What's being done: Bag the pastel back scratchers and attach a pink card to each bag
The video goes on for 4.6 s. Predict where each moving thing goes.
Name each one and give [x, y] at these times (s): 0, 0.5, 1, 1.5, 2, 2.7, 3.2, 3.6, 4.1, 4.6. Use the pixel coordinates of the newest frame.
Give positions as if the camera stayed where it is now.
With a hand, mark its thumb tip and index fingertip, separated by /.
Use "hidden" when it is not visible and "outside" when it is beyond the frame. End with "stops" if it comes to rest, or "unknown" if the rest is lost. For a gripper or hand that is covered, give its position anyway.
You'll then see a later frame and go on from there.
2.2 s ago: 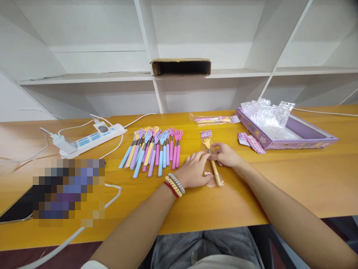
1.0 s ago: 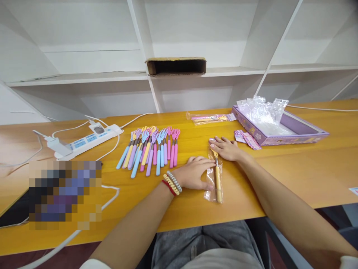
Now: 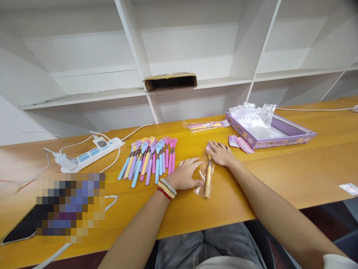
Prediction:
bagged yellow back scratcher with pink card: [208, 173] [207, 163] [206, 162] [204, 153] [203, 133] [207, 125] stops
left hand: [205, 185]/[205, 164] [199, 167]/[191, 168] [200, 186]/[190, 182] [197, 165]/[188, 167] [189, 139]/[183, 136] [191, 126]/[189, 123] [200, 125]/[199, 127] [199, 135]/[197, 129] [203, 157]/[199, 149] [197, 158]/[193, 154]
right hand: [208, 147]/[209, 141] [224, 139]/[222, 137] [217, 147]/[220, 145] [207, 147]/[208, 153] [214, 129]/[217, 131] [213, 125]/[215, 124] unknown

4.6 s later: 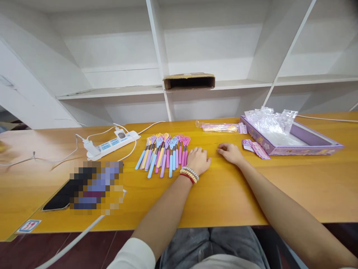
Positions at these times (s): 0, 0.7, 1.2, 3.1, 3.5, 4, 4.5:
pink telescopic back scratcher: [186, 152] [191, 147] [209, 156] [211, 158] [209, 158] [207, 157] [216, 150]
clear plastic bag: hidden hidden hidden hidden [248, 110] [221, 133] [223, 135]
left hand: [210, 157]/[205, 153] [192, 151]/[188, 150] [209, 159]/[205, 157] [212, 163]/[209, 159] [212, 162]/[208, 160] [208, 160]/[204, 163] [210, 156]/[205, 155]
right hand: [218, 149]/[217, 149] [216, 154]/[216, 150] [216, 155]/[215, 151] [284, 131]/[287, 132] [262, 122]/[259, 125] [227, 145]/[230, 147] [227, 138]/[223, 143]

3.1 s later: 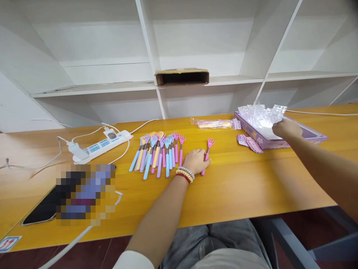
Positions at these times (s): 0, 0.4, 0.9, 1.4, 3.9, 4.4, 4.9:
pink telescopic back scratcher: [207, 155] [206, 155] [204, 155] [213, 147] [212, 130] [211, 135] [204, 148]
clear plastic bag: hidden [243, 105] [217, 130] [221, 133] stops
left hand: [209, 160]/[206, 157] [208, 159]/[204, 157] [205, 158]/[201, 161] [207, 153]/[202, 153] [142, 140]/[140, 138] [159, 141]/[158, 142] [194, 149]/[191, 151]
right hand: [276, 126]/[278, 126] [256, 117]/[253, 121] [223, 142]/[225, 144] [223, 134]/[219, 140] [302, 119]/[301, 119] [271, 124]/[275, 124] [223, 144]/[221, 143]

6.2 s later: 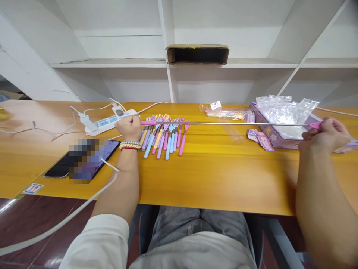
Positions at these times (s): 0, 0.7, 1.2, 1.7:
pink telescopic back scratcher: [225, 124] [209, 123] [206, 140] [213, 137]
left hand: [134, 116]/[134, 127] [147, 116]/[149, 122] [196, 138]/[190, 143] [200, 139]/[193, 144]
right hand: [325, 121]/[325, 121] [285, 121]/[287, 122] [222, 142]/[219, 143] [229, 135]/[226, 138]

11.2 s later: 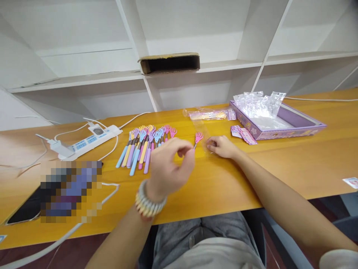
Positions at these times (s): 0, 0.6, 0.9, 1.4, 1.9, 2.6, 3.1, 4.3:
pink telescopic back scratcher: [195, 147] [194, 145] [196, 133] [216, 126] [212, 138] [211, 136] [201, 143] [201, 142]
clear plastic bag: [202, 131] [198, 131] [190, 135] [189, 136] [191, 135] [188, 130] [150, 121] [164, 115]
left hand: [192, 149]/[190, 147] [193, 152]/[189, 157] [198, 145]/[196, 150] [206, 157]/[205, 149] [203, 160]/[205, 156] [201, 149]/[198, 145] [182, 138]/[178, 135] [184, 137]/[188, 140]
right hand: [210, 147]/[206, 146] [207, 146]/[205, 136] [203, 141]/[202, 138] [214, 128]/[214, 133] [208, 151]/[214, 148] [202, 150]/[214, 146] [203, 145]/[206, 150] [203, 146]/[203, 147]

